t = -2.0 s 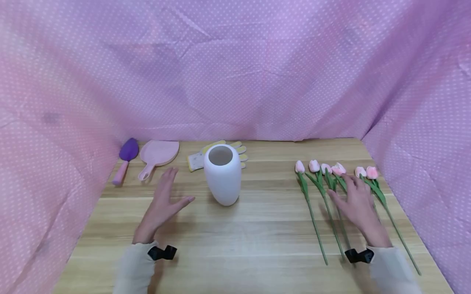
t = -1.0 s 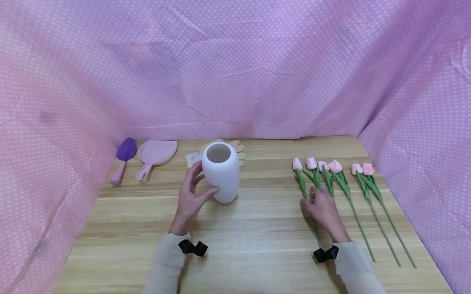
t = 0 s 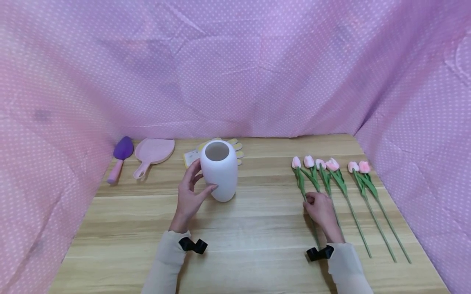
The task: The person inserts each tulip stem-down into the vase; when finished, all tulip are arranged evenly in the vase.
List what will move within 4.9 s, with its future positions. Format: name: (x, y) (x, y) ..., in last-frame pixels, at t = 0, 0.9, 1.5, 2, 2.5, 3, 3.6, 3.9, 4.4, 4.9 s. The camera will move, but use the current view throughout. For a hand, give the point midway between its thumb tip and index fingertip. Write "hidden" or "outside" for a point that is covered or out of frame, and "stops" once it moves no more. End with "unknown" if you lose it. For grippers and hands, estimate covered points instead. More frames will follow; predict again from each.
pink tulip with green stem: (303, 193) (308, 178) (318, 166) (330, 158) (337, 153) (342, 138) (337, 116) (323, 112) (301, 111) (283, 114)
right hand: (305, 203) (309, 187) (314, 176) (320, 167) (327, 159) (329, 141) (318, 118) (303, 115) (280, 116) (262, 124)

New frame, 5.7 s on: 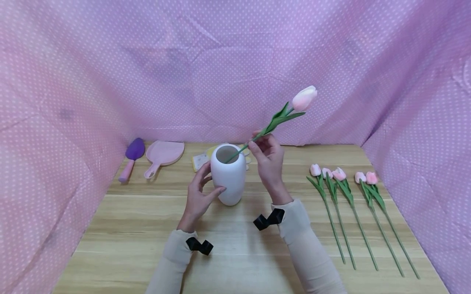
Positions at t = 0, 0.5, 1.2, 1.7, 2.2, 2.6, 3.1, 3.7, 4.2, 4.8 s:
pink tulip with green stem: (269, 128) (256, 131) (230, 140) (233, 142) stops
right hand: (250, 138) (239, 144) (226, 147) (228, 146) (249, 144) (270, 142) (309, 144) (343, 166) (341, 184) (332, 197)

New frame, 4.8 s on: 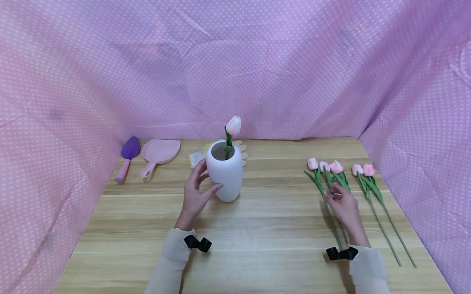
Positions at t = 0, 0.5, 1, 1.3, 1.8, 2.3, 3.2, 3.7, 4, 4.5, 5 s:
pink tulip with green stem: (322, 193) (322, 193) (322, 193) (323, 194) (322, 194) (325, 188) (335, 170) (342, 164) (345, 156) (341, 133) (324, 105)
right hand: (329, 191) (329, 195) (325, 206) (325, 205) (326, 203) (329, 200) (329, 184) (330, 176) (332, 166) (325, 146) (308, 120)

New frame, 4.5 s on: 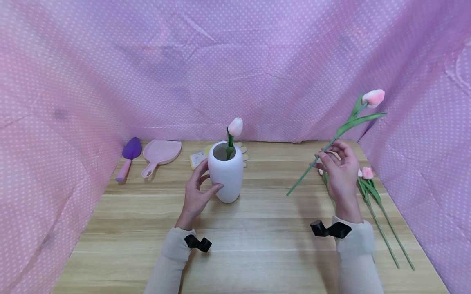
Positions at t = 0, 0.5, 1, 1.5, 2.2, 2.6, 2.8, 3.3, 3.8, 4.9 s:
pink tulip with green stem: (340, 132) (325, 106) (315, 92) (301, 95) (282, 118) (271, 132) (267, 138) (245, 142) (209, 139) (217, 152)
right hand: (325, 148) (308, 123) (295, 107) (281, 108) (263, 129) (252, 141) (249, 145) (230, 151) (217, 149) (270, 137)

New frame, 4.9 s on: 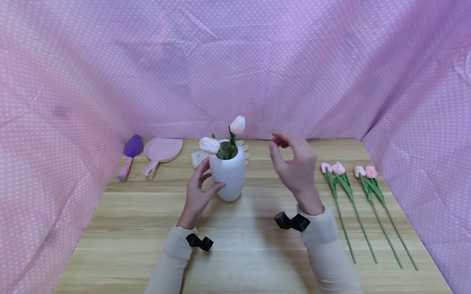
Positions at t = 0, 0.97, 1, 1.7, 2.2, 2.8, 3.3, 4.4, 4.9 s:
pink tulip with green stem: (334, 194) (334, 194) (334, 194) (334, 194) (334, 194) (335, 195) (336, 195) (354, 168) (370, 149)
right hand: (272, 136) (358, 172) (359, 173) (346, 196) (338, 205) (337, 204) (339, 206) (351, 179) (357, 165)

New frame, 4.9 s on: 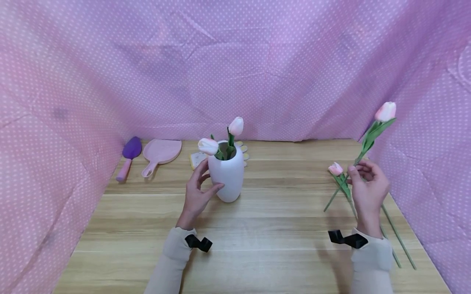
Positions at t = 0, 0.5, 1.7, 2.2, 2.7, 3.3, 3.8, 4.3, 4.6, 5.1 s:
pink tulip with green stem: (365, 149) (377, 142) (381, 139) (372, 127) (335, 116) (292, 124) (267, 135) (252, 139) (234, 146) (231, 149)
right hand: (354, 165) (358, 154) (350, 141) (340, 130) (304, 122) (266, 133) (246, 143) (237, 148) (239, 149) (255, 153)

